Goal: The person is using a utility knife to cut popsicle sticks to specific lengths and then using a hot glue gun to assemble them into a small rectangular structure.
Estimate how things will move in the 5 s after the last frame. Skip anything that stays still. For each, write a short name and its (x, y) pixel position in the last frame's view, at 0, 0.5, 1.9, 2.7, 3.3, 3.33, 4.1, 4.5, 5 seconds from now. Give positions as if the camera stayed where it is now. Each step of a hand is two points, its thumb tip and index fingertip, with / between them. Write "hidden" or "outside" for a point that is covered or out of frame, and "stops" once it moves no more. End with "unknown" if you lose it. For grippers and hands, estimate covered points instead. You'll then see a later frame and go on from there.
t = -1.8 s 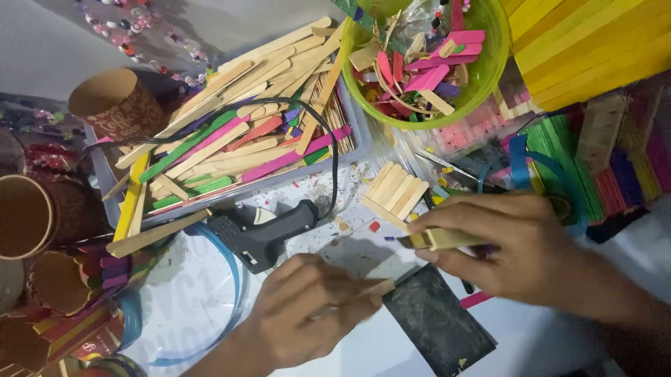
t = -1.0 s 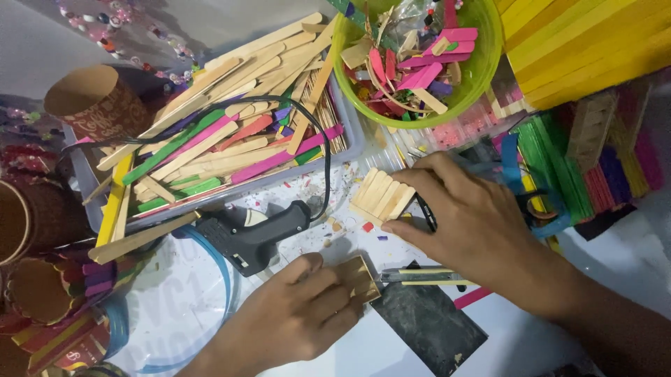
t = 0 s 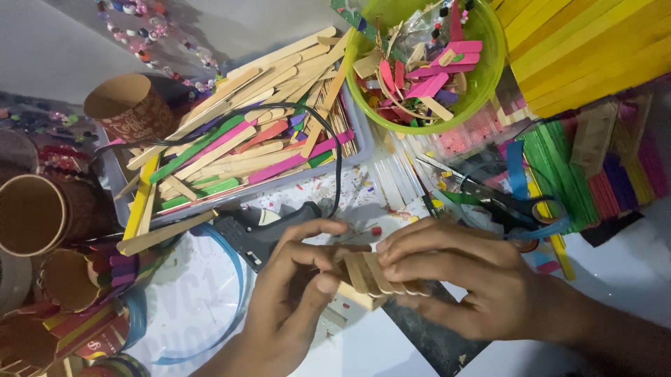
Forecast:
small popsicle-stick box: (356, 288) (364, 264) (363, 260) (372, 263) (365, 260) (367, 262) (387, 284) (381, 300) (356, 273)
popsicle-stick panel with protruding crosspiece: (382, 274) (372, 247) (375, 234) (373, 242) (369, 244) (370, 246) (394, 263) (387, 273) (376, 274)
left hand: (327, 275)/(334, 274) (316, 257)/(325, 255) (343, 267)/(338, 231) (352, 261)/(348, 229) (341, 253)/(339, 234) (342, 256)/(340, 235) (362, 296)/(349, 260) (346, 322)/(363, 295) (364, 294)/(345, 247)
right hand: (403, 299)/(386, 275) (400, 283)/(390, 247) (403, 268)/(383, 249) (401, 257)/(376, 227) (405, 298)/(393, 248) (403, 298)/(389, 257) (428, 271)/(416, 245) (404, 275)/(385, 257) (405, 273)/(397, 249)

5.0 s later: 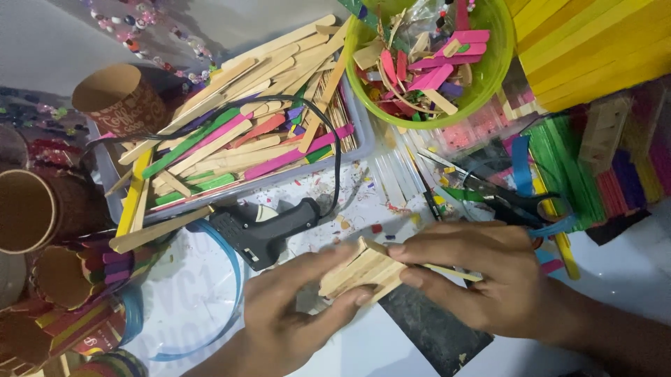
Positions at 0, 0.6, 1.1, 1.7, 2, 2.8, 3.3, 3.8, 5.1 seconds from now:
small popsicle-stick box: (354, 272) (339, 282) (335, 278) (336, 262) (337, 265) (361, 265) stops
popsicle-stick panel with protruding crosspiece: (375, 274) (365, 282) (367, 271) (367, 265) (368, 266) (376, 261) (382, 295) (377, 274) (371, 277)
left hand: (363, 294)/(344, 246) (363, 299)/(337, 256) (364, 297)/(341, 251) (366, 312)/(343, 228) (358, 288)/(347, 231) (367, 311)/(348, 235) (350, 366)/(354, 219) (361, 283)/(357, 268) (355, 279)/(342, 279)
right hand: (405, 273)/(397, 248) (397, 283)/(399, 262) (401, 277)/(403, 261) (404, 274)/(405, 257) (398, 277)/(403, 253) (415, 274)/(426, 262) (425, 286)/(416, 290) (400, 274)/(398, 273) (422, 272)/(403, 244)

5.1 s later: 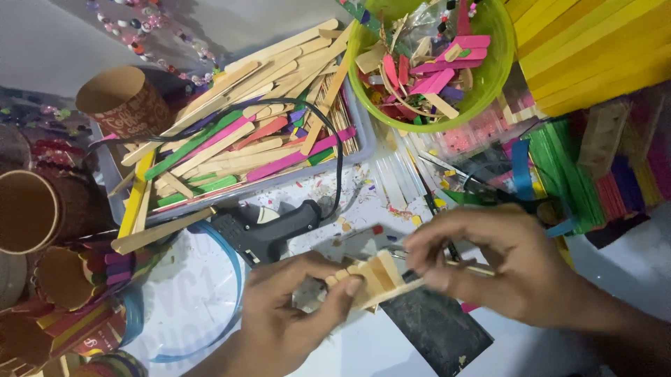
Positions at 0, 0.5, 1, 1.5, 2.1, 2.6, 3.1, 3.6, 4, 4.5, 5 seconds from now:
small popsicle-stick box: (363, 270) (363, 270) (363, 270) (363, 270) (363, 270) (363, 270) (363, 270) (363, 270) (363, 270) (363, 289) (366, 293)
popsicle-stick panel with protruding crosspiece: (372, 280) (377, 295) (374, 284) (391, 278) (404, 246) (401, 245) (398, 249) (396, 271) (400, 289) (490, 111) (412, 82)
left hand: (356, 282)/(343, 282) (363, 289)/(361, 286) (374, 294)/(368, 269) (382, 295)/(369, 300) (378, 293)/(381, 268) (368, 287)/(374, 262) (368, 290)/(371, 272) (366, 285)/(362, 288) (381, 319)/(369, 311) (363, 319)/(365, 318) (371, 300)/(377, 280)
right hand: (423, 275)/(404, 247) (389, 297)/(392, 290) (391, 282)/(394, 281) (403, 271)/(412, 282) (425, 234)/(440, 256) (468, 206)/(439, 216) (436, 240)/(434, 244) (427, 252)/(433, 258) (417, 261)/(410, 273) (546, 159)/(552, 127) (430, 124)/(435, 94)

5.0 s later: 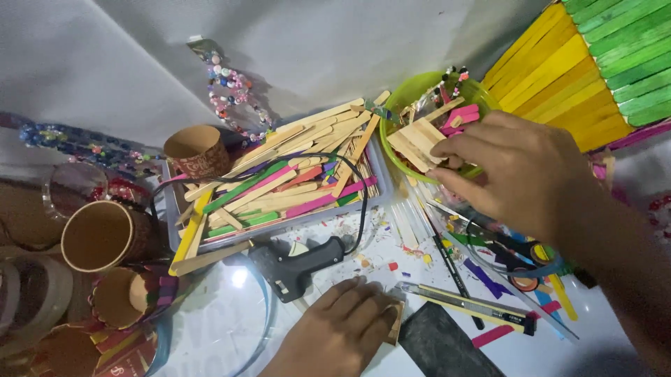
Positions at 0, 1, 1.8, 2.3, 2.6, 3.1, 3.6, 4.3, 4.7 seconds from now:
small popsicle-stick box: (386, 320) (380, 304) (364, 307) (390, 319) (393, 321) (393, 320) (390, 314) (385, 327) (384, 333)
short plain popsicle stick: hidden hidden (354, 246) (401, 289) (390, 297) (384, 297) (392, 298) (396, 310) (393, 316)
left hand: (390, 327)/(394, 309) (389, 330)/(381, 274) (378, 333)/(369, 274) (396, 327)/(398, 278) (396, 316)/(401, 275) (387, 311)/(400, 273) (393, 321)/(390, 285) (394, 325)/(389, 293) (397, 324)/(390, 295)
right hand: (436, 176)/(439, 154) (318, 182)/(289, 188) (395, 242)/(366, 236) (412, 300)/(408, 289) (404, 301)/(394, 288) (402, 304)/(393, 296) (411, 309)/(398, 296) (418, 321)/(405, 311) (419, 332)/(399, 318)

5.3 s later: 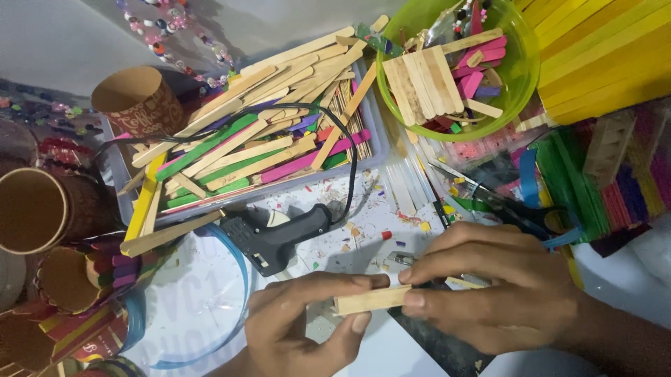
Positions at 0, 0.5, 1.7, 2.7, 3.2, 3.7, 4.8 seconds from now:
small popsicle-stick box: (367, 306) (378, 301) (381, 301) (359, 266) stops
short plain popsicle stick: (373, 299) (386, 295) (372, 281) (393, 273) (367, 260) hidden hidden
left hand: (370, 309)/(361, 281) (380, 308)/(378, 300) (371, 294)/(367, 266) (351, 298)/(361, 290) (328, 295)/(333, 258) (322, 210)/(313, 207) (316, 186)/(289, 189)
right hand: (416, 316)/(404, 296) (408, 307)/(407, 290) (422, 288)/(412, 269) (425, 274)/(413, 248) (532, 258)/(443, 252) (467, 86)/(453, 83) (334, 69)/(289, 91)

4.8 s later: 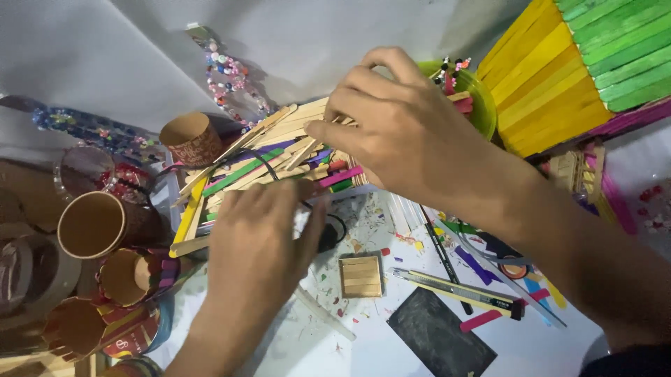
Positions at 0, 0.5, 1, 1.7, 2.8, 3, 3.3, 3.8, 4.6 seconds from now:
small popsicle-stick box: (362, 275) (362, 275) (362, 275) (362, 275) (362, 275) (362, 275) (370, 277) (374, 238) (398, 227)
plain popsicle stick: (306, 150) (348, 188) (372, 247) (393, 266) (384, 250) (388, 226) (402, 229) (418, 217) (437, 222)
left hand: (328, 197)/(308, 199) (313, 204)/(312, 199) (342, 268)/(338, 264) (360, 293)/(348, 281) (366, 278)/(362, 280) (336, 270)/(350, 266) (349, 261)/(357, 260) (357, 244)/(346, 239) (357, 277)/(338, 273)
right hand: (343, 114)/(313, 127) (370, 186)/(359, 165) (399, 239)/(393, 233) (421, 252)/(414, 243) (390, 256)/(380, 236) (402, 232)/(374, 216) (401, 250)/(371, 216) (396, 286)/(383, 200) (422, 253)/(401, 199)

